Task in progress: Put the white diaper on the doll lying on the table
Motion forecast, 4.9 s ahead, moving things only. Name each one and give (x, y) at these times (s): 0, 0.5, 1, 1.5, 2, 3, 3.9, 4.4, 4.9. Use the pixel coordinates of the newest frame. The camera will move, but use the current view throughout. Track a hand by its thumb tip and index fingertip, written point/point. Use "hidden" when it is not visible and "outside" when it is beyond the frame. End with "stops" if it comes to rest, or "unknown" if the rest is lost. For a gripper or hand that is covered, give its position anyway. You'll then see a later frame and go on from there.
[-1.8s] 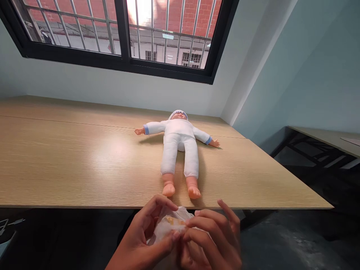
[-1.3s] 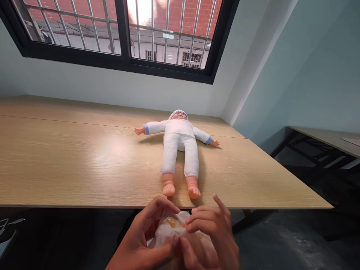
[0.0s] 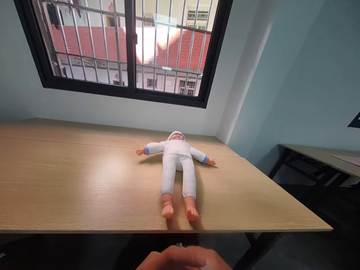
white diaper: hidden (204, 249) (196, 224) (210, 211) (199, 200) (185, 185) hidden hidden (177, 181)
baby doll in white suit: (178, 160) (178, 160) (178, 160) (174, 157) (172, 147) (178, 141) (177, 152) (178, 153) (177, 155)

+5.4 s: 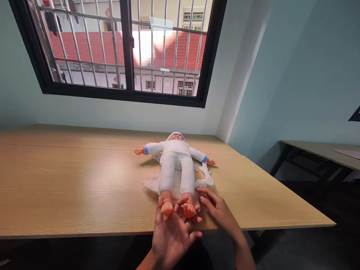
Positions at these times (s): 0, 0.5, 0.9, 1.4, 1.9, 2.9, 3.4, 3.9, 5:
right hand: (201, 197)/(195, 193) (202, 198)/(206, 202) (202, 197)/(206, 201) (200, 199)/(206, 203) (201, 196)/(208, 204) (199, 198)/(206, 204) (199, 198)/(205, 204) (201, 195)/(202, 208) (202, 205)/(204, 217)

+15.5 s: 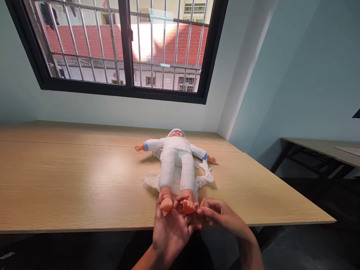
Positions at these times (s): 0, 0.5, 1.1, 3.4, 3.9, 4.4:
right hand: (201, 210)/(207, 220) (200, 209)/(206, 219) (201, 211)/(204, 220) (200, 212)/(198, 213) (203, 203)/(201, 210) (188, 177)/(188, 178)

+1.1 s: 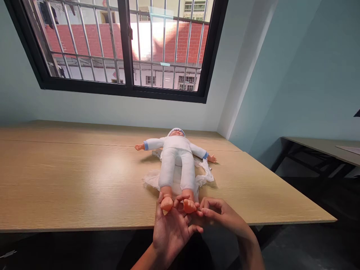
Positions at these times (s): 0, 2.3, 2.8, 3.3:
right hand: (201, 211)/(205, 219) (200, 212)/(198, 213) (203, 202)/(201, 209) (188, 177)/(188, 177)

